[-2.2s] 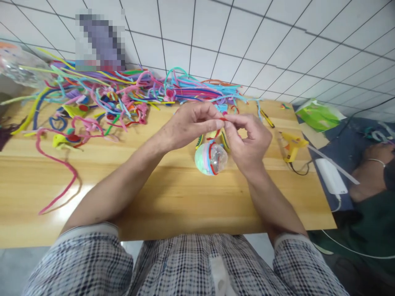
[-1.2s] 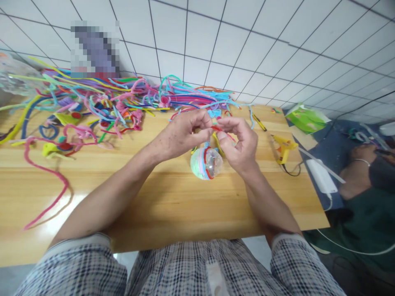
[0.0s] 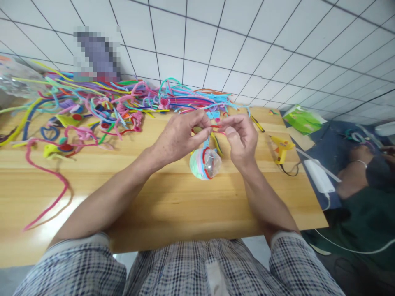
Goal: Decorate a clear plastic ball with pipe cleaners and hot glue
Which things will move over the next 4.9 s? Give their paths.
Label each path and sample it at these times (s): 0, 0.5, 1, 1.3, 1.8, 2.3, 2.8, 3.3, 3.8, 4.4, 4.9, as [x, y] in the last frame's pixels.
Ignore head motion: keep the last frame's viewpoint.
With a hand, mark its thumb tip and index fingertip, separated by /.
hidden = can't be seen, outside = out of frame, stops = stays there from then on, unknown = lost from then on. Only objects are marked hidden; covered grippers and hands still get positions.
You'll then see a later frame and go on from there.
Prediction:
short red pipe cleaner: [215, 129] [215, 129] [215, 127] [210, 126] [202, 132] [201, 136] [196, 134] [199, 136] [195, 133] [194, 137] [193, 132]
left hand: [207, 130]/[206, 132] [207, 131]/[208, 134] [206, 129]/[206, 133] [210, 130]/[215, 126] [209, 136]/[210, 135] [205, 139]/[203, 142] [208, 136]/[205, 137] [206, 144]/[202, 145] [208, 137]/[204, 139] [196, 137]/[199, 140] [201, 134]/[200, 138]
right hand: [225, 128]/[220, 127] [220, 129]/[214, 127] [225, 129]/[223, 130] [220, 130]/[217, 132] [215, 133]/[214, 135] [210, 135]/[209, 141] [210, 132]/[211, 138] [206, 134]/[210, 140] stops

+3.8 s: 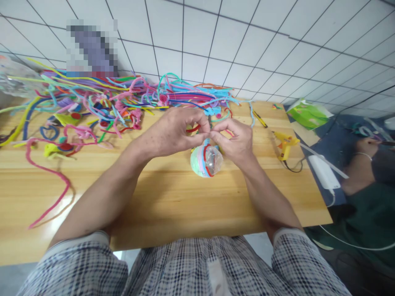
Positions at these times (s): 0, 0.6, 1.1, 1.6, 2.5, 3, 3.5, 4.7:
left hand: [209, 134]/[204, 136] [196, 133]/[199, 136] [201, 131]/[200, 135] [196, 131]/[195, 136] [209, 133]/[207, 140] [208, 135]/[206, 142] [204, 138]/[207, 143] [204, 137]/[204, 144]
right hand: [205, 130]/[211, 136] [205, 130]/[210, 137] [206, 128]/[212, 136] [205, 133]/[207, 140] [203, 146]/[210, 143] [203, 147]/[209, 144] [201, 148]/[211, 145] [203, 150]/[210, 147]

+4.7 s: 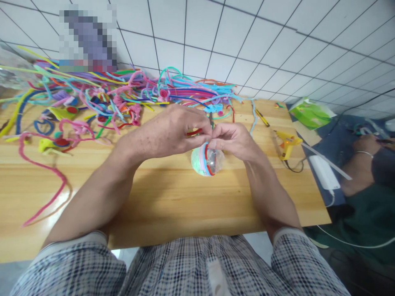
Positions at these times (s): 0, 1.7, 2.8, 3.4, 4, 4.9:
short red pipe cleaner: [195, 132] [211, 122] [215, 121] [197, 105] [200, 102] [211, 113]
yellow and green pliers: [211, 120] [211, 120] [211, 120] [207, 126] [248, 83] [282, 122]
left hand: [207, 135]/[206, 142] [220, 130]/[213, 124] [219, 124]/[208, 130] [199, 108]/[193, 113] [199, 99]/[191, 107] [213, 119]/[209, 121]
right hand: [205, 149]/[212, 145] [213, 122]/[213, 122] [218, 115]/[216, 120] [215, 135]/[218, 133] [253, 105]/[259, 106] [252, 159]/[240, 143]

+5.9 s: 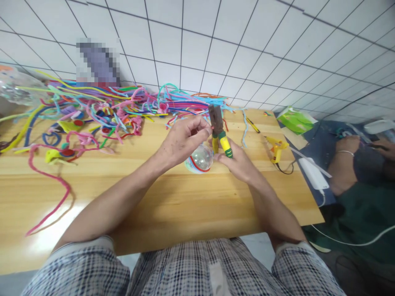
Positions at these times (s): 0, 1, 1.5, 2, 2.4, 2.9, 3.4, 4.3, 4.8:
yellow and green pliers: [218, 133] [221, 137] [221, 138] [218, 141] [220, 144] [220, 143] [221, 143] [225, 142] [223, 141]
right hand: [214, 156]/[209, 142] [220, 149]/[226, 122] [220, 147]/[228, 121] [221, 147]/[223, 132] [223, 146]/[221, 137] [219, 149]/[217, 138] [238, 141]/[230, 125] [245, 141]/[248, 113] [243, 141]/[240, 119]

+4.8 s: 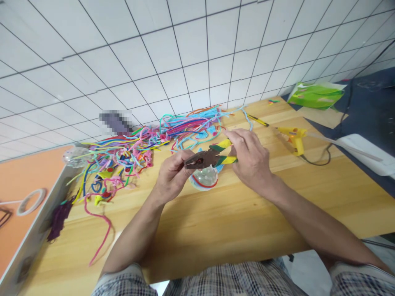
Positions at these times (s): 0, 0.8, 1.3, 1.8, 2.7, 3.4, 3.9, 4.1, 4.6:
short red pipe cleaner: hidden hidden hidden hidden [199, 151] [191, 147] [185, 145] [178, 148] [183, 159]
yellow and green pliers: [213, 155] [209, 157] [215, 158] [210, 159] [232, 124] [229, 130] [258, 113] [247, 116] [215, 147]
left hand: [198, 166]/[198, 170] [199, 162]/[198, 167] [202, 164]/[200, 172] [196, 160]/[193, 169] [194, 151]/[188, 162] [195, 150]/[193, 156] [195, 148]/[187, 153] [197, 150]/[179, 155] [198, 155]/[196, 148]
right hand: [237, 148]/[221, 131] [221, 152]/[218, 149] [217, 162]/[216, 157] [214, 166]/[212, 160] [226, 147]/[225, 146] [228, 149]/[230, 147] [252, 129]/[252, 124] [246, 132]/[243, 128] [219, 163]/[222, 167]

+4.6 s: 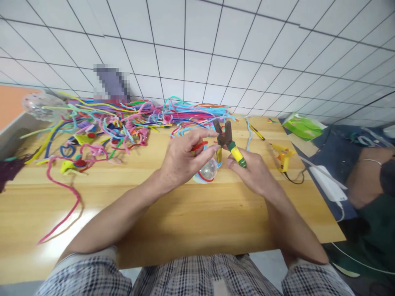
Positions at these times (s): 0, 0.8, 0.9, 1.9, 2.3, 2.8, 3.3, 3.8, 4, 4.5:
short red pipe cleaner: [200, 146] [162, 103] [166, 104] [196, 114] [213, 137] [228, 162] [229, 157] [215, 134] [214, 142] [206, 151]
yellow and green pliers: [227, 144] [261, 123] [266, 121] [280, 121] [272, 139] [269, 153] [268, 159] [301, 138] [272, 161] [267, 171]
left hand: [218, 145]/[216, 138] [178, 114]/[171, 112] [178, 114]/[171, 112] [204, 123]/[204, 120] [223, 143]/[203, 146] [233, 164]/[220, 169] [219, 158]/[221, 166] [209, 137]/[204, 143] [210, 146]/[205, 150] [206, 160]/[198, 161]
right hand: [227, 160]/[228, 164] [248, 143]/[248, 135] [253, 139]/[252, 132] [258, 144]/[248, 128] [242, 152]/[247, 139] [225, 161]/[234, 157] [232, 156]/[243, 151] [257, 159]/[260, 135] [249, 175]/[245, 161] [240, 187]/[238, 181]

